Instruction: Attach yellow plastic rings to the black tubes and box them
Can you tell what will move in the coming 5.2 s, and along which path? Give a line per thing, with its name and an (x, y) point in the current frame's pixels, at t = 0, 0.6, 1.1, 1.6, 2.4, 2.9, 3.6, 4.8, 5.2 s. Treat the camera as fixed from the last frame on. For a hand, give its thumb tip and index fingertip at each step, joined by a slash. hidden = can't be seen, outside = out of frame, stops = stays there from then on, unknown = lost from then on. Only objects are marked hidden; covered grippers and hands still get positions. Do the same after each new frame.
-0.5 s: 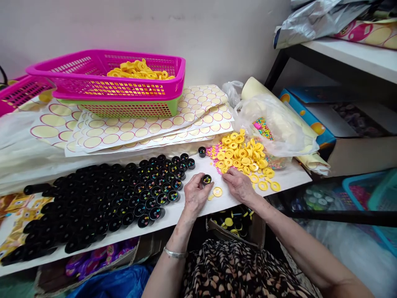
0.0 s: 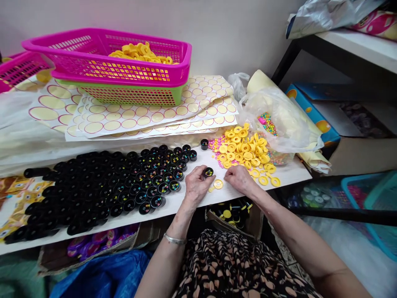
black plastic tube: (208, 172) (206, 174) (203, 176) (207, 175) (209, 175) (209, 175) (210, 175) (212, 177) (237, 199)
yellow plastic ring: (218, 184) (218, 184) (218, 184) (218, 184) (223, 196) (215, 174) (212, 171) (212, 174) (233, 194)
left hand: (214, 176)/(210, 169) (213, 178)/(212, 172) (210, 178)/(214, 174) (214, 179)/(212, 174) (220, 201)/(218, 197) (202, 184)/(199, 181) (209, 170)/(211, 170) (224, 181)/(220, 172) (241, 200)/(244, 190)
right hand: (227, 177)/(225, 180) (216, 172)/(214, 176) (211, 175)/(208, 178) (219, 176)/(218, 176) (221, 209)/(219, 192) (211, 181)/(209, 174) (207, 177)/(206, 170) (214, 166)/(214, 173) (250, 192)/(234, 186)

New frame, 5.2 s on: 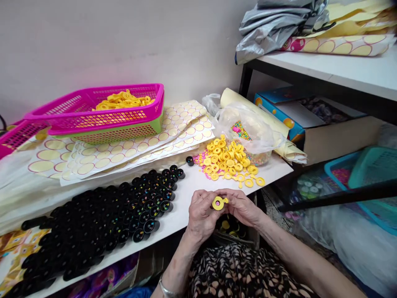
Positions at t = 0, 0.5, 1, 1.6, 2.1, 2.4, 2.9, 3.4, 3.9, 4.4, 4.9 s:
black plastic tube: (216, 207) (232, 217) hidden hidden hidden hidden hidden hidden hidden hidden hidden
yellow plastic ring: (218, 203) (232, 213) hidden hidden hidden hidden hidden hidden hidden hidden hidden
black plastic tube: (190, 161) (190, 161) (190, 161) (195, 169) (200, 193) (201, 194) (201, 196) (201, 195) (201, 193) stops
yellow plastic ring: hidden hidden hidden hidden hidden hidden hidden hidden hidden (232, 171) (214, 201)
left hand: (223, 208)/(223, 198) (231, 220)/(236, 214) (202, 186)/(202, 179) (198, 171)/(198, 165) (208, 196)/(203, 186) (206, 194)/(206, 190) (203, 196)/(205, 191) (202, 196)/(206, 191) (209, 195)/(203, 186) (206, 200)/(207, 195) (212, 197)/(213, 198)
right hand: (227, 198)/(216, 196) (226, 225)/(221, 208) (237, 224)/(232, 216) (226, 192)/(225, 197) (211, 179)/(210, 182) (203, 189)/(203, 193) (205, 191)/(200, 194) (203, 192)/(201, 197) (231, 178)/(229, 179) (231, 170)/(232, 173) (214, 206)/(210, 204)

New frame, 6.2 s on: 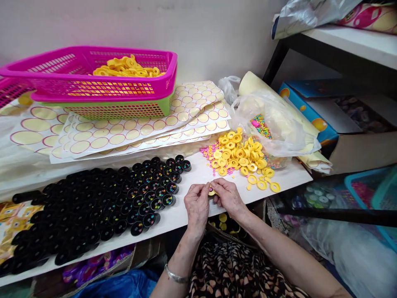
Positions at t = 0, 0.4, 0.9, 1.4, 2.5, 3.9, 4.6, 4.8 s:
black plastic tube: (211, 196) (211, 197) (213, 193) (212, 194) (247, 241) (251, 262) (239, 236) hidden
yellow plastic ring: (212, 192) (211, 193) (213, 190) (213, 190) (252, 239) (257, 264) (244, 236) hidden
left hand: (210, 184)/(211, 189) (211, 184)/(210, 187) (217, 183)/(212, 191) (208, 183)/(209, 192) (263, 253)/(261, 235) (270, 286)/(272, 257) (253, 261)/(250, 223) (202, 181)/(201, 172)
right hand: (212, 183)/(210, 188) (211, 183)/(210, 189) (210, 197)/(210, 190) (209, 196)/(210, 191) (260, 267)/(239, 232) (256, 287)/(239, 241) (241, 233)/(231, 222) (233, 229)/(231, 219)

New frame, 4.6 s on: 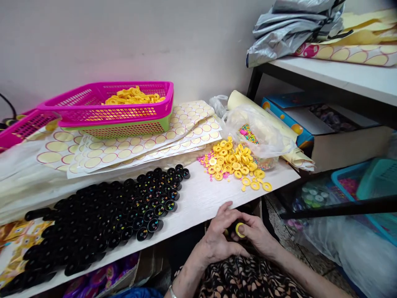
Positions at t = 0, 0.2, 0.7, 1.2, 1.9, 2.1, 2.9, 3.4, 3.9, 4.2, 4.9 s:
black plastic tube: (185, 174) (189, 175) (198, 179) (212, 195) (211, 197) (213, 195) (212, 195) (212, 195) (211, 196) (210, 197) (214, 193)
left hand: (249, 251)/(243, 216) (200, 184)/(198, 176) (198, 183)/(200, 180) (218, 198)/(213, 188) (216, 198)/(216, 193) (219, 198)/(216, 192) (219, 199)/(215, 190) (217, 199)/(216, 193) (216, 199)/(217, 194) (215, 198)/(216, 193) (220, 198)/(214, 189)
right hand: (237, 228)/(229, 220) (233, 230)/(231, 221) (239, 194)/(238, 200) (225, 183)/(223, 185) (214, 192)/(213, 198) (219, 188)/(219, 190) (225, 192)/(223, 195) (216, 193)/(213, 197) (216, 193)/(214, 199) (214, 195)/(211, 198) (272, 188)/(267, 186)

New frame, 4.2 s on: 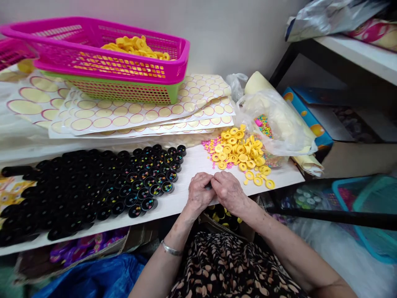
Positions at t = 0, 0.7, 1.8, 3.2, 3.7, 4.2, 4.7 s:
black plastic tube: (210, 185) (215, 182) (216, 184) (216, 188) (216, 186) (230, 212) (238, 225)
yellow plastic ring: (270, 184) (266, 183) (221, 202) (216, 184) (215, 181) (236, 210) (243, 226)
left hand: (215, 187)/(217, 182) (220, 187)/(216, 178) (220, 199)/(218, 197) (217, 176)/(214, 180) (221, 183)/(219, 184) (244, 226)/(245, 212) (250, 241)/(252, 229)
right hand: (215, 184)/(211, 186) (274, 186)/(268, 183) (222, 209)/(215, 197) (219, 176)/(213, 178) (220, 179)/(218, 180) (239, 185)/(230, 200) (247, 241)/(233, 224)

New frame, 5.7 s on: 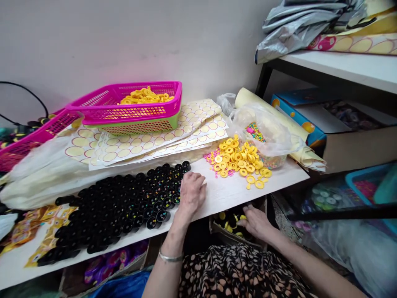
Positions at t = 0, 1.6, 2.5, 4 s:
black plastic tube: (186, 166) (186, 166) (213, 182) (217, 191)
yellow plastic ring: (259, 185) (259, 185) (260, 183) (227, 190)
left hand: (208, 186)/(211, 183) (251, 252)/(251, 236) (215, 184)/(218, 178) (223, 194)/(220, 189)
right hand: (241, 224)/(243, 219) (238, 233)/(234, 222) (264, 186)/(261, 182) (232, 178)/(229, 178)

